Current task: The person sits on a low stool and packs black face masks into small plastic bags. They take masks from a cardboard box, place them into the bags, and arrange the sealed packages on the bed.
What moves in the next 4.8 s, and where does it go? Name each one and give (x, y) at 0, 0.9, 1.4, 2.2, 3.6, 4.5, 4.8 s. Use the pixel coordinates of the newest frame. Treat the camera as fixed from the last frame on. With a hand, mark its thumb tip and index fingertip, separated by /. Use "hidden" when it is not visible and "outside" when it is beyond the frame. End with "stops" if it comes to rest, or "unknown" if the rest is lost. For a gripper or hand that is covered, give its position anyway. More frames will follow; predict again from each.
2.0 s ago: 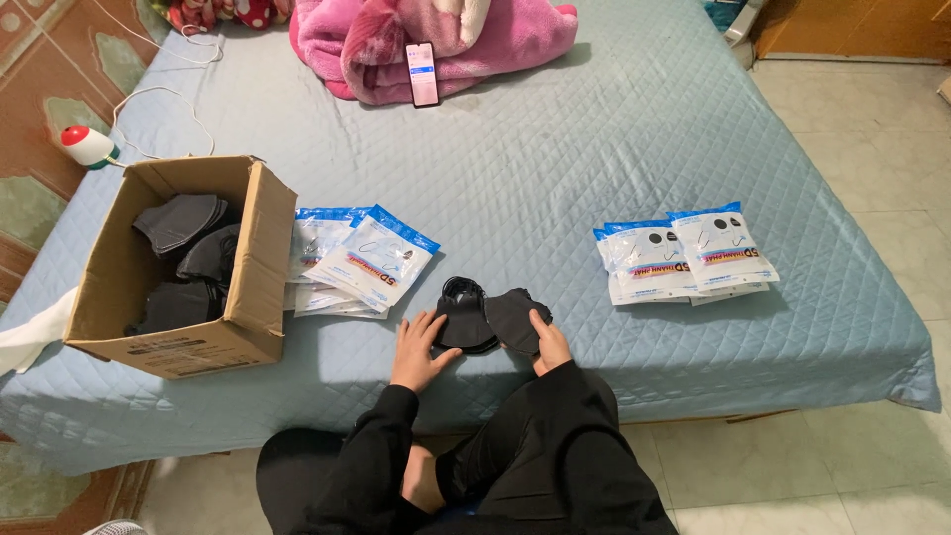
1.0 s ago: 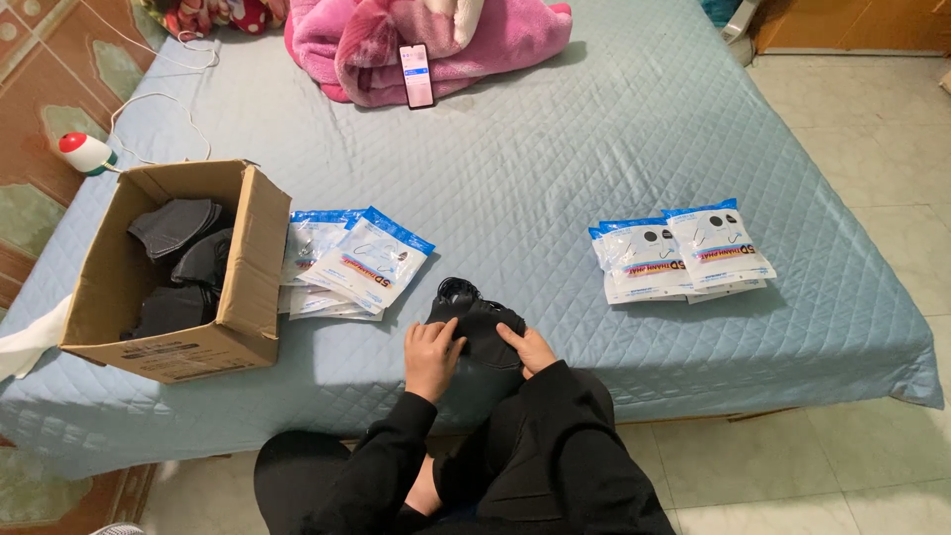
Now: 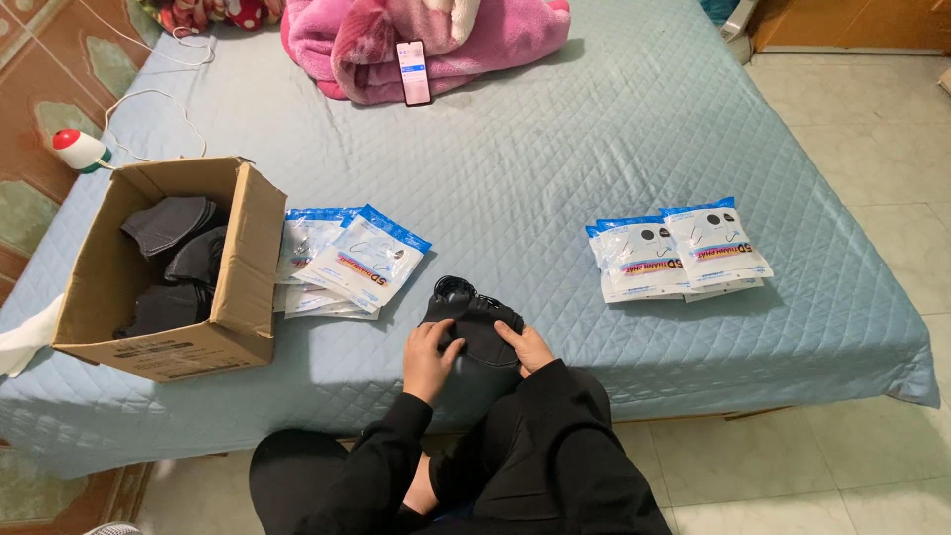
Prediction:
small bunch of black face masks: (487, 333) (489, 335) (509, 320) (490, 335) (482, 344) stops
black face mask: hidden (484, 333) (462, 318) (447, 326) hidden hidden hidden
left hand: (461, 339)/(450, 322) (460, 341)/(455, 323) (437, 325)/(435, 316) (426, 333)/(425, 324) (452, 358)/(439, 318) stops

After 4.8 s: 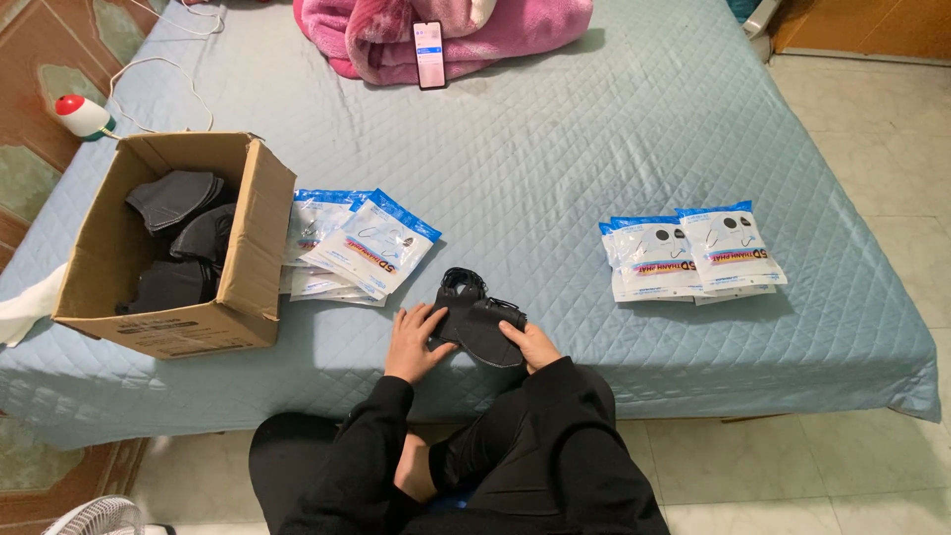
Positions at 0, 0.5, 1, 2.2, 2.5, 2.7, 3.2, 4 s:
small bunch of black face masks: (490, 333) (491, 330) (497, 319) (495, 325) (492, 326) (497, 330) (507, 324) (519, 306)
black face mask: hidden hidden hidden hidden (488, 326) (486, 325) (479, 317) (451, 314)
left hand: (456, 346)/(448, 306) (456, 345)/(447, 306) (456, 339)/(438, 297) (467, 331)/(462, 312) (461, 330)/(460, 320) (457, 331)/(460, 323) (446, 323)/(449, 315) (421, 323)/(423, 312)
right hand: (499, 323)/(495, 323) (500, 320)/(497, 322) (510, 313)/(506, 309) (500, 317)/(497, 312) (501, 315)/(497, 311) (504, 311)/(500, 309) (510, 310)/(505, 307) (526, 300)/(524, 299)

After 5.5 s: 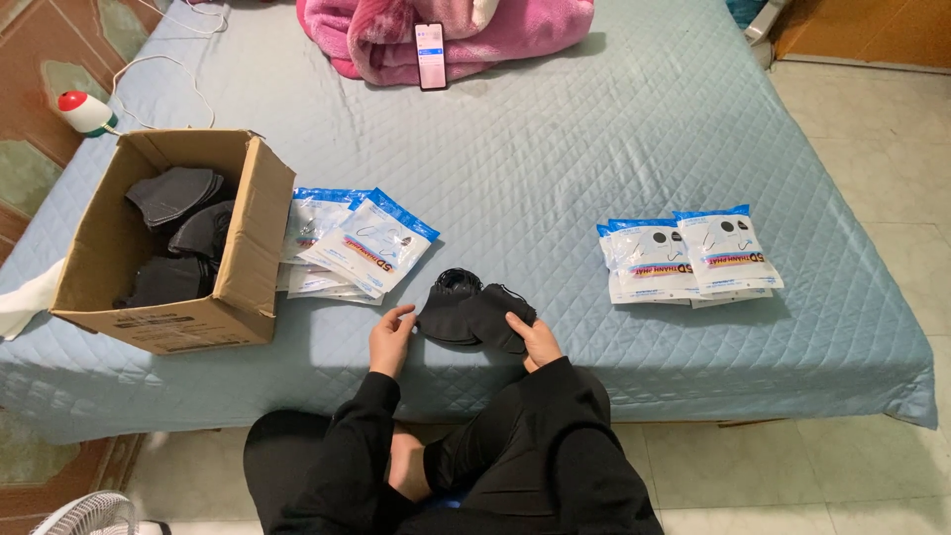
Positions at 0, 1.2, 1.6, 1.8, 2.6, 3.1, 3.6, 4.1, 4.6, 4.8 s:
small bunch of black face masks: (498, 318) (492, 325) (492, 329) (490, 329) (496, 328) (518, 304) (514, 307) (507, 314) (483, 329) (485, 325)
black face mask: hidden hidden hidden (486, 329) (474, 318) (442, 285) (448, 313) (448, 318) hidden hidden
left hand: (411, 318)/(415, 309) (459, 329)/(451, 310) (460, 330)/(459, 314) (453, 332)/(453, 317) (443, 325)/(445, 318) (414, 303)/(411, 294) (416, 323)/(418, 307) (421, 336)/(414, 314) (447, 346)/(426, 297) (447, 343)/(427, 295)
right hand: (506, 314)/(504, 308) (498, 321)/(496, 311) (495, 323)/(493, 315) (496, 323)/(494, 316) (502, 321)/(500, 312) (529, 305)/(532, 299) (524, 308)/(528, 301) (513, 313)/(515, 304) (495, 329)/(495, 317) (498, 326)/(500, 314)

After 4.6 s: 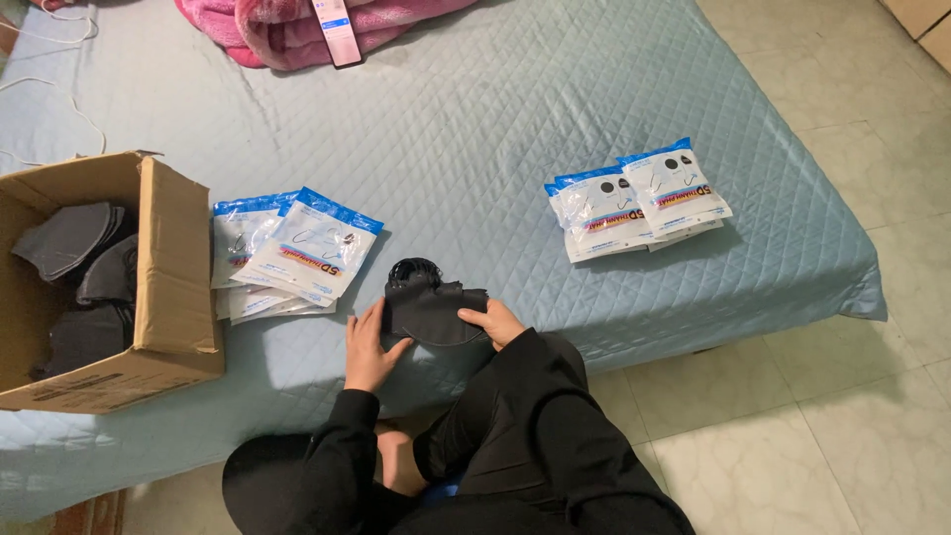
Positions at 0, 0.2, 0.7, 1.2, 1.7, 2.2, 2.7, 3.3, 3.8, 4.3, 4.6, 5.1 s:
small bunch of black face masks: (446, 315) (448, 310) (452, 304) (452, 310) (473, 286) (469, 296) (474, 300) (457, 318) (460, 320) (485, 297) (475, 298) (447, 318)
black face mask: hidden hidden hidden (437, 314) (404, 294) (411, 306) (411, 306) hidden hidden hidden hidden hidden
black face mask: hidden hidden hidden hidden hidden hidden hidden (452, 319) (438, 320) (413, 300) (414, 305) hidden
left hand: (412, 340)/(380, 294) (411, 337)/(381, 292) (400, 321)/(383, 291) (406, 325)/(404, 317) (376, 307)/(375, 295) (382, 317)/(381, 306) (372, 310)/(373, 299) (423, 325)/(417, 305) (400, 325)/(402, 319) (382, 311)/(382, 300) (382, 318)/(379, 307) (417, 310)/(416, 304)
right hand: (458, 314)/(457, 301) (462, 309)/(461, 296) (463, 306)/(463, 289) (458, 309)/(456, 295) (473, 286)/(476, 275) (499, 274)/(485, 272) (494, 282)/(479, 282) (467, 303)/(459, 303) (474, 298)/(468, 296) (508, 279)/(494, 279) (500, 283)/(483, 280) (465, 302)/(459, 306)

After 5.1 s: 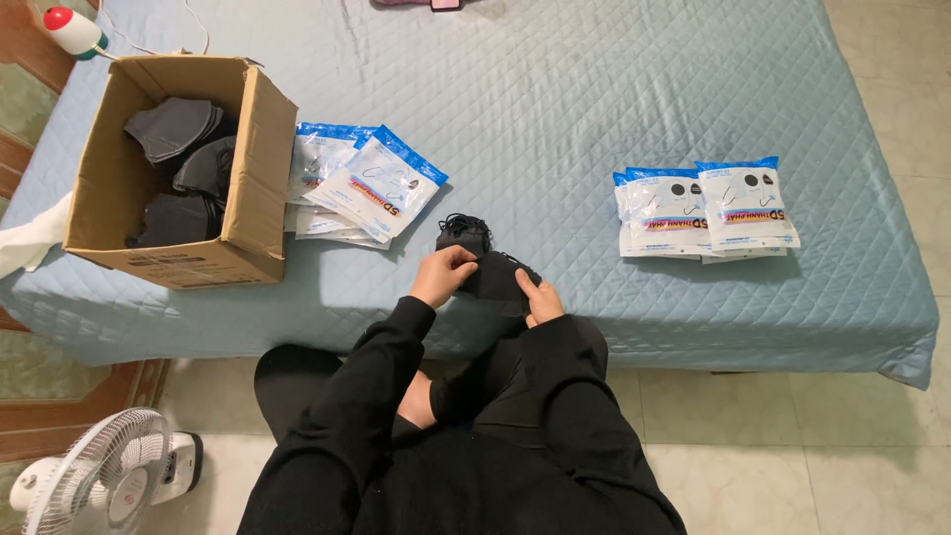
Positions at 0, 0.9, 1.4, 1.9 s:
small bunch of black face masks: (498, 279) (472, 262) hidden hidden
stack of black face masks: (462, 245) (461, 262) (454, 270) (441, 275)
left hand: (473, 266)/(472, 260) (433, 243)/(434, 251) (465, 276)/(447, 267) (465, 283)/(439, 239)
right hand: (517, 268)/(510, 272) (475, 264)/(500, 252) (469, 280)/(486, 258) (470, 282)/(472, 261)

